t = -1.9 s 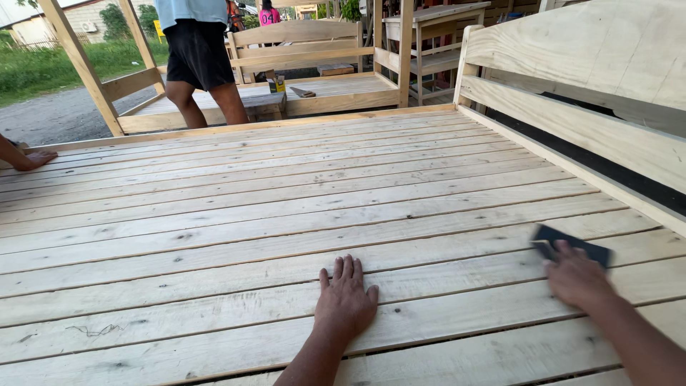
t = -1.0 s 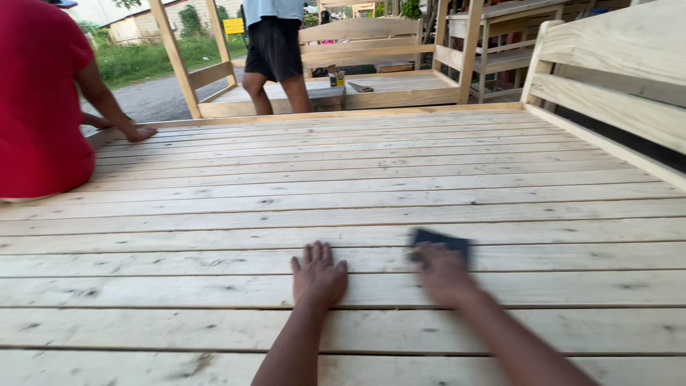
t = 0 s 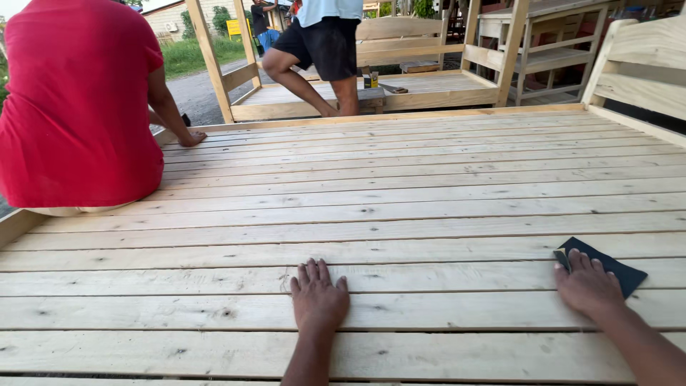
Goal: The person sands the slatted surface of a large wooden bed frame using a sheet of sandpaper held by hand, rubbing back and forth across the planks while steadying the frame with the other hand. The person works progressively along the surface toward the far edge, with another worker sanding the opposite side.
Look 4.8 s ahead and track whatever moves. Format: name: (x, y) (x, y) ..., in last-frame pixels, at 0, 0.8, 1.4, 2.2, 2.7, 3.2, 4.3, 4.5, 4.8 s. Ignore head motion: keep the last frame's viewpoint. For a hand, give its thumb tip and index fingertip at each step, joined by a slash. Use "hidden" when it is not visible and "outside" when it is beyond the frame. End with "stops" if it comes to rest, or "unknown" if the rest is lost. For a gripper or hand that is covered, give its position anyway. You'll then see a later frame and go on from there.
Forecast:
dark sandpaper sheet: (600, 268) (417, 246) (427, 244) (422, 248) (394, 251) (446, 241) (579, 272) (483, 255) (473, 279)
left hand: (341, 278)/(317, 259) (345, 283)/(320, 264) (365, 277)/(346, 254) (355, 277)/(334, 256) stops
right hand: (534, 257)/(552, 244) (402, 259)/(418, 239) (407, 260)/(418, 234) (411, 261)/(422, 239) (387, 264)/(396, 241) (423, 254)/(434, 231) (524, 276)/(546, 252) (459, 273)/(467, 250) (458, 298)/(462, 267)

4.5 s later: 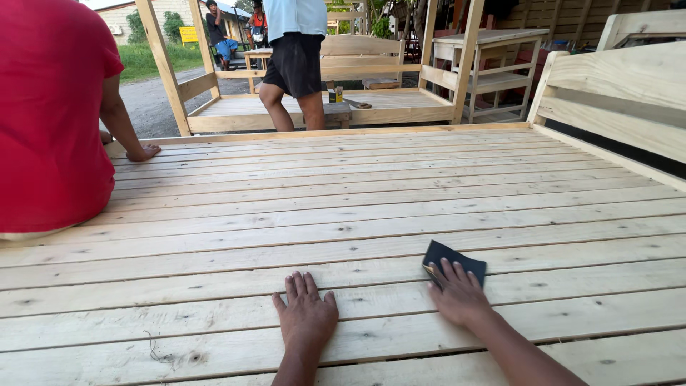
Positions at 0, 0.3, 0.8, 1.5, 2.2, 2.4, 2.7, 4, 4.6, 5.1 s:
dark sandpaper sheet: (454, 266) (448, 291) (447, 292) (410, 274) (398, 297) (386, 277) (382, 292) (390, 280) (382, 282) (463, 272)
right hand: (434, 285)/(439, 262) (435, 310)/(437, 279) (435, 315)/(437, 286) (390, 296)/(394, 280) (381, 314)/(383, 297) (365, 295)/(369, 282) (364, 313)/(367, 296) (382, 297)/(390, 275) (379, 295)/(385, 273) (438, 280)/(446, 259)

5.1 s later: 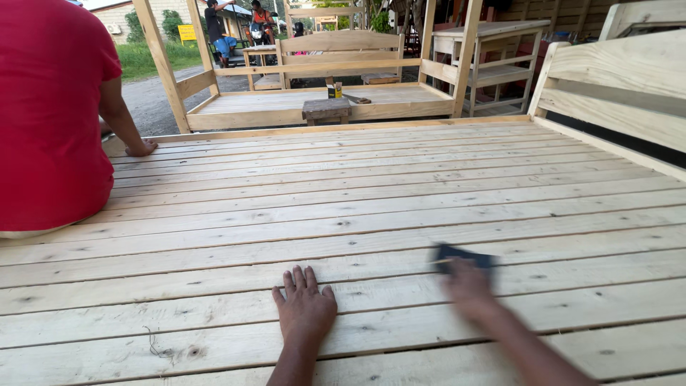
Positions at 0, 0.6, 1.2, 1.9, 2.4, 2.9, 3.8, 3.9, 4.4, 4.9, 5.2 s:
dark sandpaper sheet: (464, 265) (547, 285) (534, 284) (379, 273) (443, 247) (397, 257) (348, 253) (353, 248) (355, 270) (457, 246) (427, 246)
left hand: (325, 288)/(306, 268) (325, 287)/(306, 267) (324, 289)/(304, 268) (325, 287)/(308, 266) (278, 285)/(256, 268) (277, 284)/(255, 267) (345, 251)/(341, 246) (355, 249)/(356, 245) (318, 283)/(298, 264) (308, 285)/(289, 266) (307, 286)/(288, 267)
right hand: (440, 273)/(447, 252) (518, 288)/(534, 270) (507, 293)/(518, 273) (373, 289)/(374, 268) (413, 251)/(429, 231) (376, 279)/(381, 255) (362, 251)/(351, 207) (366, 257)/(355, 215) (354, 303)/(341, 278) (430, 258)/(431, 244) (412, 262)/(407, 246)

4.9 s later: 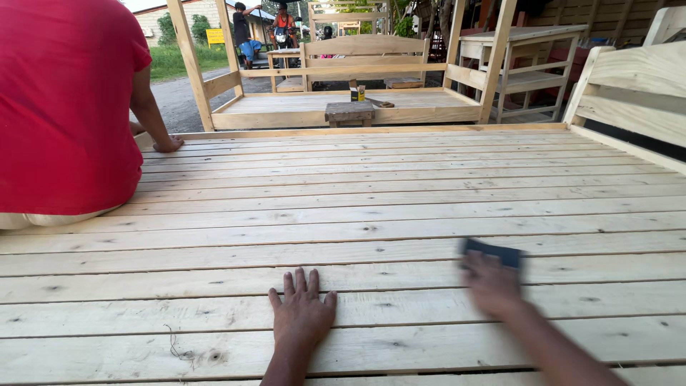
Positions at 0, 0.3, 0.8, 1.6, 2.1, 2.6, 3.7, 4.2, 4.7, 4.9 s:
dark sandpaper sheet: (492, 259) (458, 257) (370, 299) (514, 328) (407, 347) (453, 349) (617, 370) (582, 350) (538, 340) (535, 369)
left hand: (332, 292)/(312, 271) (331, 293)/(311, 271) (332, 291)/(313, 268) (321, 294)/(303, 272) (321, 295)/(301, 273) (323, 296)/(300, 273) (367, 327)/(329, 304) (395, 329)/(354, 302) (395, 330)/(362, 301) (388, 340)/(371, 307)
right hand: (461, 270)/(462, 255) (442, 274)/(436, 256) (371, 331)/(362, 312) (501, 353)/(489, 330) outside/(397, 370) outside/(440, 371) outside/(566, 356) (553, 370)/(535, 344) (513, 368)/(499, 341) outside/(493, 362)

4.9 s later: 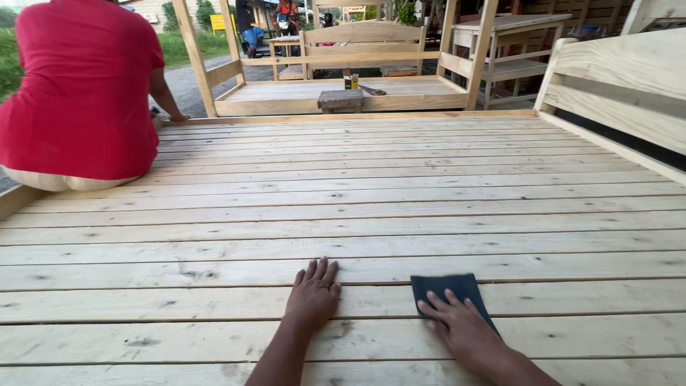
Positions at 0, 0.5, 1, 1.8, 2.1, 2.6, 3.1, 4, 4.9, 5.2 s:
dark sandpaper sheet: (450, 302) (407, 304) (387, 305) (432, 283) (436, 283) (532, 289) (510, 294) (417, 288) (526, 289) (493, 282)
left hand: (341, 281)/(332, 259) (316, 280)/(313, 260) (312, 278)/(305, 259) (317, 276)/(307, 257) (321, 276)/(308, 257) (321, 276)/(309, 257) (322, 275)/(309, 257) (325, 275)/(302, 259) (319, 275)/(298, 259) (353, 270)/(330, 253)
right hand: (429, 319)/(422, 300) (386, 327)/(380, 310) (361, 326)/(356, 306) (415, 297)/(409, 282) (410, 296)/(409, 284) (490, 289)/(488, 275) (473, 302)/(471, 287) (415, 313)/(407, 298) (489, 301)/(483, 286) (467, 299)/(463, 283)

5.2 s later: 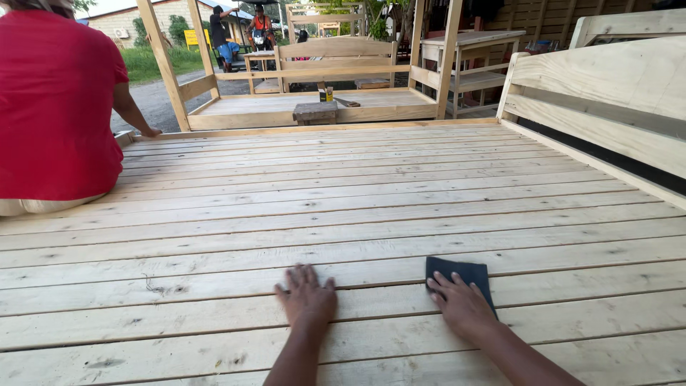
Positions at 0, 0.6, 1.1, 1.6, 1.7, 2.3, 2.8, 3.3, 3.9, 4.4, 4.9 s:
dark sandpaper sheet: (459, 283) (463, 295) (457, 283) (445, 296) (444, 296) (421, 289) (409, 304) (368, 297) (453, 283) (542, 283) (579, 284)
left hand: (323, 279)/(300, 263) (336, 281)/(315, 264) (338, 281)/(316, 264) (340, 281)/(317, 263) (340, 280)/(317, 263) (342, 279)/(320, 261) (323, 280)/(321, 262) (310, 268)/(304, 264) (314, 278)/(301, 263) (316, 281)/(295, 264) (383, 282)/(363, 262)
right hand: (435, 301)/(431, 286) (436, 307)/(432, 290) (432, 305)/(430, 287) (420, 315)/(417, 295) (416, 315)/(413, 295) (396, 311)/(394, 292) (380, 320)/(377, 299) (342, 321)/(339, 300) (435, 296)/(429, 285) (499, 284)/(495, 266) (536, 285)/(530, 269)

